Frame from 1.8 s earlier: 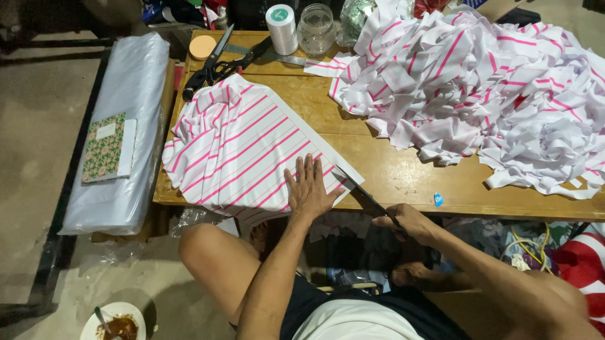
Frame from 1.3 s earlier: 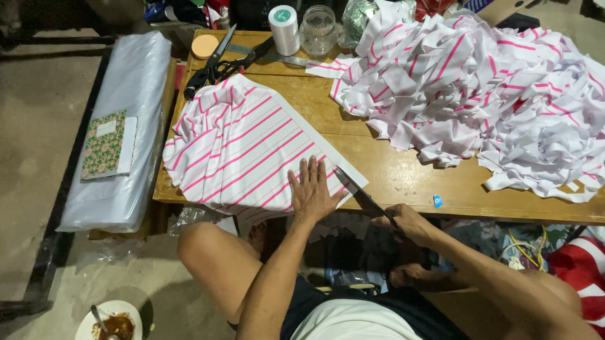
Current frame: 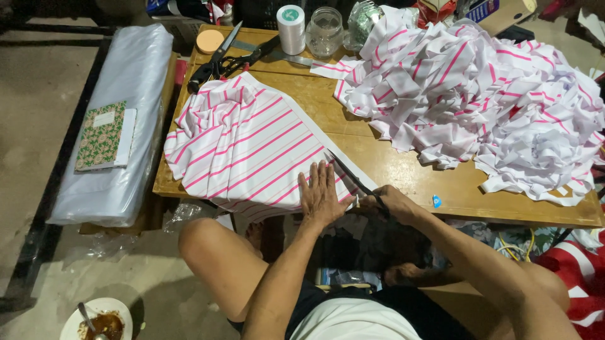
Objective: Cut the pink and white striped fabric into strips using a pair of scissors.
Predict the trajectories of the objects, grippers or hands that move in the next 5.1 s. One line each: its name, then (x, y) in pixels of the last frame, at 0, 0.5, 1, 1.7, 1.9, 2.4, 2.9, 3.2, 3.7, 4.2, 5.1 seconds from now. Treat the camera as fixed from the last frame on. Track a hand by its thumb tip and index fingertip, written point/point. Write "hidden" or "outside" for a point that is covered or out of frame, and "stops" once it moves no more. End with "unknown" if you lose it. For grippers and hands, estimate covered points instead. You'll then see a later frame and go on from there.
black-handled tailor scissors: (359, 183) (353, 178) (345, 169) (335, 156) (330, 148) (324, 144) (320, 140) (319, 136) (332, 154) (362, 175) (370, 220)
left hand: (355, 198)/(330, 164) (346, 203)/(332, 168) (345, 206)/(334, 169) (351, 204)/(332, 185) (350, 204)/(332, 190) (346, 205)/(331, 188) (342, 206)/(331, 186) (337, 206)/(332, 186) (361, 229)/(354, 215) (326, 167)/(307, 145) (324, 168)/(306, 144)
right hand: (360, 201)/(371, 208) (351, 193)/(365, 203) (343, 186)/(355, 194) (330, 171)/(343, 180) (326, 161)/(337, 170) (319, 163)/(336, 164) (313, 150)/(327, 158) (316, 147)/(326, 152) (336, 164)/(336, 168) (364, 188)/(373, 197) (367, 239)/(383, 249)

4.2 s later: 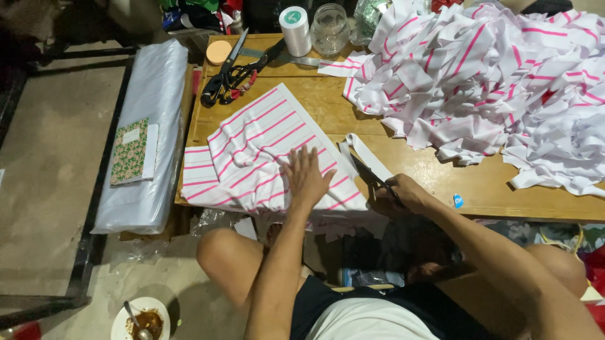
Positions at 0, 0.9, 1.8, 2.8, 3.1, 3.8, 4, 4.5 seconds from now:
black-handled tailor scissors: (373, 178) (382, 226) (374, 218) (365, 193) (373, 207) (361, 190) (357, 183) (354, 179)
pink and white striped fabric piece: (268, 159) (271, 165) (271, 166) stops
right hand: (376, 191)/(386, 200) (378, 246)/(396, 256) (363, 231)/(379, 242) (361, 213)/(375, 221) (368, 226)/(383, 235) (353, 204)/(368, 215) (353, 199)/(365, 209) (346, 191)/(363, 202)

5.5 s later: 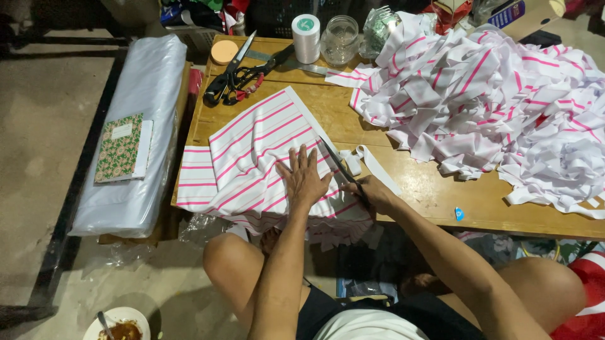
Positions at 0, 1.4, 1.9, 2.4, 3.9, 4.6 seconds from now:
black-handled tailor scissors: (347, 175) (330, 151) (324, 142) (317, 136) (299, 103) (304, 105)
right hand: (340, 187)/(354, 197) (326, 164)/(331, 170) (325, 157)/(332, 162) (319, 153)/(327, 160) (299, 127)/(312, 136) (302, 126)/(312, 134)

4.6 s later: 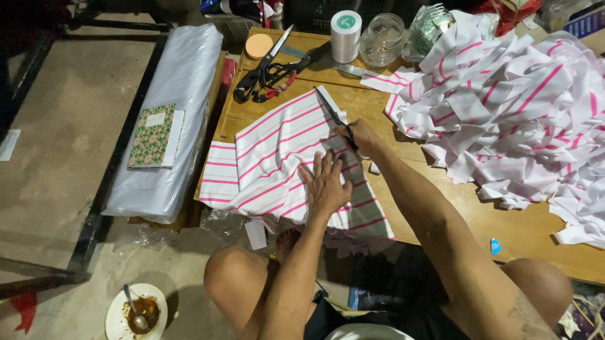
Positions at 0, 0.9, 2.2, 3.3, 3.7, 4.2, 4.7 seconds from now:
black-handled tailor scissors: (339, 121) (453, 206) (503, 229) stops
pink and white striped fabric piece: (296, 167) (293, 172) (297, 170) (313, 193) (341, 186) (323, 165) (306, 166)
white fabric strip: (374, 167) (374, 167) (406, 177) hidden hidden hidden hidden
left hand: (349, 185)/(340, 162) (342, 188)/(337, 158) (342, 206)/(345, 165) (319, 131)/(321, 128) (278, 119)/(276, 119) (294, 135)/(277, 112) (293, 183)/(282, 141)
right hand: (333, 128)/(343, 137) (432, 203)/(435, 198) (466, 125)/(468, 120) (366, 252)/(368, 252) (418, 153)/(418, 153) (379, 199)/(376, 179) (376, 231)/(369, 206)

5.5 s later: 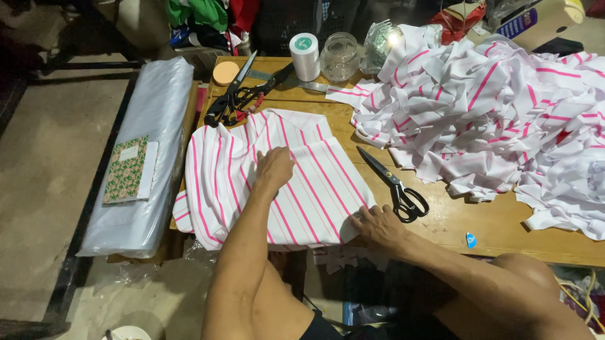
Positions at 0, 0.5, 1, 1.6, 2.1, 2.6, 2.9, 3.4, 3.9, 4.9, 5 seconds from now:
black-handled tailor scissors: (393, 181) (393, 181) (393, 181) (393, 181) (393, 181) (425, 169) (428, 186) (483, 303) outside (393, 269) (392, 269)
pink and white striped fabric piece: (276, 181) (277, 179) (276, 176) (281, 174) (280, 171) (279, 166) (280, 167) (278, 169) stops
left hand: (291, 162)/(287, 152) (300, 161)/(280, 142) (295, 132)/(301, 130) (296, 118)/(279, 103) (317, 141)/(299, 127) (331, 171)/(309, 157) (331, 177)/(311, 161) (330, 180)/(310, 163) (348, 194)/(327, 173) (350, 199)/(331, 180) (350, 199)/(331, 180)
right hand: (369, 243)/(353, 218) (372, 243)/(352, 217) (355, 244)/(349, 214) (360, 245)/(354, 215) (370, 242)/(370, 219) (398, 201)/(403, 194) (393, 201)/(402, 192) (419, 238)/(422, 247) (405, 285)/(419, 295) (392, 265)/(402, 275) (391, 263)/(401, 274)

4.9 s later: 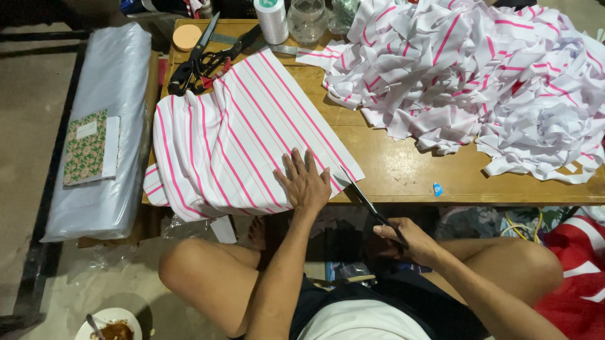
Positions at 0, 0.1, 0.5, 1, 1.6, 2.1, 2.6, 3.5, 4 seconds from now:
black-handled tailor scissors: (371, 207) (370, 207) (371, 208) (369, 210) (362, 203) (357, 198) (352, 188) (343, 176) (338, 171)
right hand: (370, 229)/(380, 238) (370, 227)/(379, 237) (371, 231)/(382, 241) (371, 235)/(382, 244) (364, 226)/(376, 235) (356, 216)/(365, 225) (351, 204)/(359, 211) (340, 188)/(348, 197) (334, 183)/(343, 192)

